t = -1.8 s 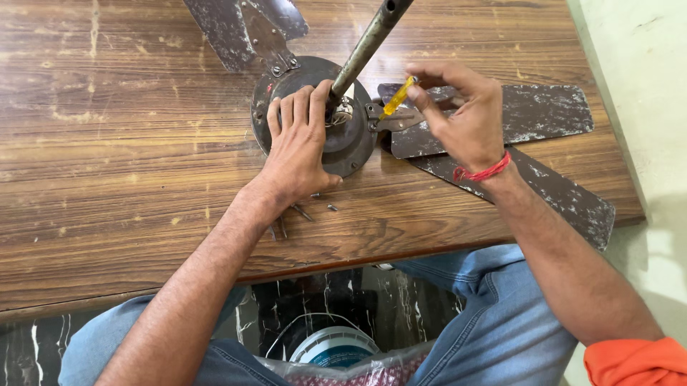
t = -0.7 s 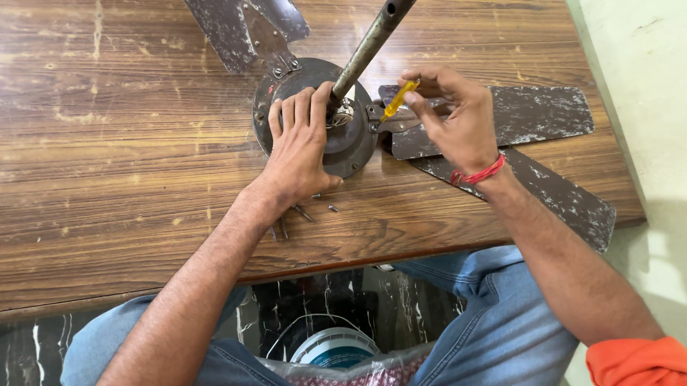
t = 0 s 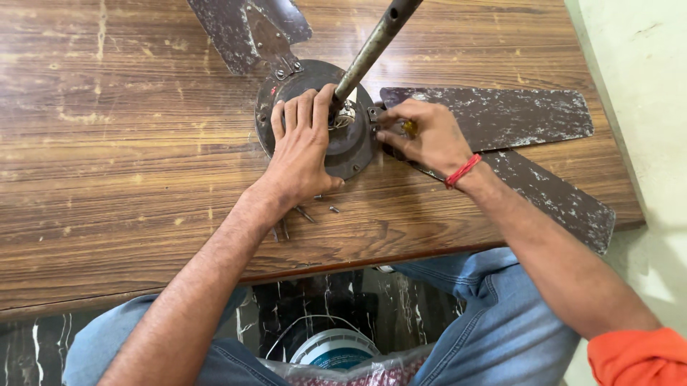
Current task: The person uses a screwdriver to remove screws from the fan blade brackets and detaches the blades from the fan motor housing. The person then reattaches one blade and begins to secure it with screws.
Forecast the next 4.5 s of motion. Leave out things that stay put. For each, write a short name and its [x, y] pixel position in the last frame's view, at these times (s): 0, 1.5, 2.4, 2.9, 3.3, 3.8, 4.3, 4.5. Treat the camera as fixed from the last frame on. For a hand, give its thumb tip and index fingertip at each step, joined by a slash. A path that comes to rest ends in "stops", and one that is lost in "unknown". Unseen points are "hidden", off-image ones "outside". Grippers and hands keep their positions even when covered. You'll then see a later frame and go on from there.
yellow screwdriver: [409, 127] hidden [428, 126] [410, 137] [393, 161] [360, 188] [400, 178] [427, 143]
worn brown fan blade: [499, 119] [499, 119] [511, 115] [519, 132] stops
worn brown fan blade: [247, 24] [247, 24] [257, 24] [282, 13] [323, 16] [476, 53] [480, 83] [485, 77]
small metal screw: [280, 74] [280, 74] [284, 72] [303, 69] [317, 67] [367, 91] [372, 98] [372, 98]
left hand: [339, 184]/[330, 84] [342, 181]/[329, 82] [333, 183]/[326, 82] [318, 181]/[306, 67] [345, 188]/[336, 88] [354, 179]/[345, 83] [368, 167]/[342, 77] [363, 179]/[338, 80]
right hand: [379, 138]/[378, 122] [355, 201]/[351, 189] [413, 140]/[405, 106] [381, 130]/[385, 137] [374, 164]/[378, 164] [331, 192]/[344, 204] [372, 171]/[359, 154] [422, 117]/[403, 102]

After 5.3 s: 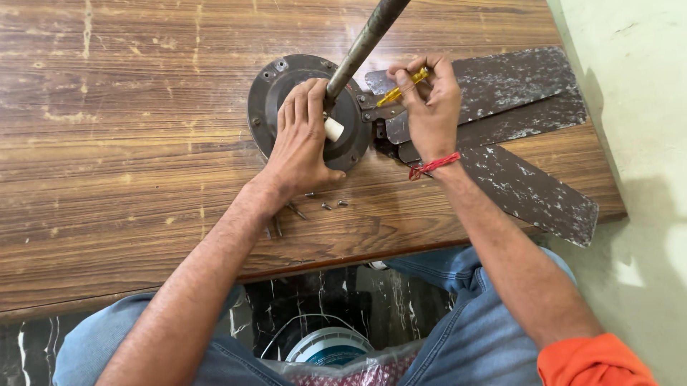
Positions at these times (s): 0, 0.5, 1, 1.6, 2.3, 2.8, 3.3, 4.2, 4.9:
yellow screwdriver: [397, 91] [389, 86] [386, 84] stops
right hand: [401, 72]/[410, 69] [391, 68]/[403, 67] [385, 71]/[393, 68] [383, 72]/[387, 48] [381, 70]/[382, 43] [392, 67]/[394, 53] [394, 67]/[393, 57] [402, 65]/[402, 50] [400, 65]/[398, 57]

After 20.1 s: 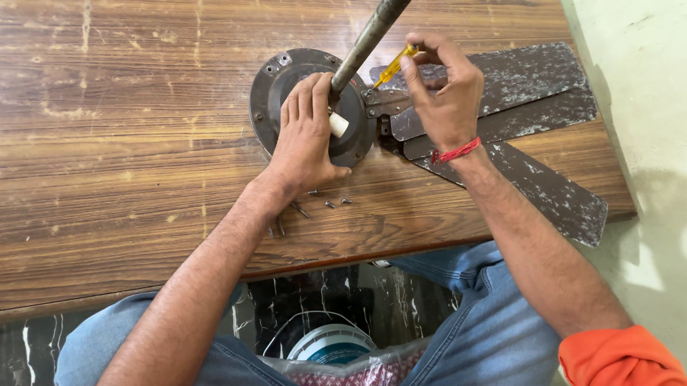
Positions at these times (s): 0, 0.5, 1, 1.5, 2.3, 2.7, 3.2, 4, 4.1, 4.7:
yellow screwdriver: [393, 68] [393, 68] [392, 69] [403, 69] [400, 89] [387, 132] [384, 144] [378, 161] [394, 142] [397, 91]
small metal screw: [369, 91] [369, 91] [369, 91] [369, 93] [371, 89] [361, 135] [350, 192] stops
right hand: [406, 56]/[410, 38] [401, 59]/[409, 41] [403, 60]/[406, 44] [420, 55]/[418, 38] [378, 83]/[377, 75] [374, 147]/[370, 140] [353, 200]/[353, 186] [376, 175]/[368, 165] [389, 152]/[377, 143] [399, 81]/[400, 70]

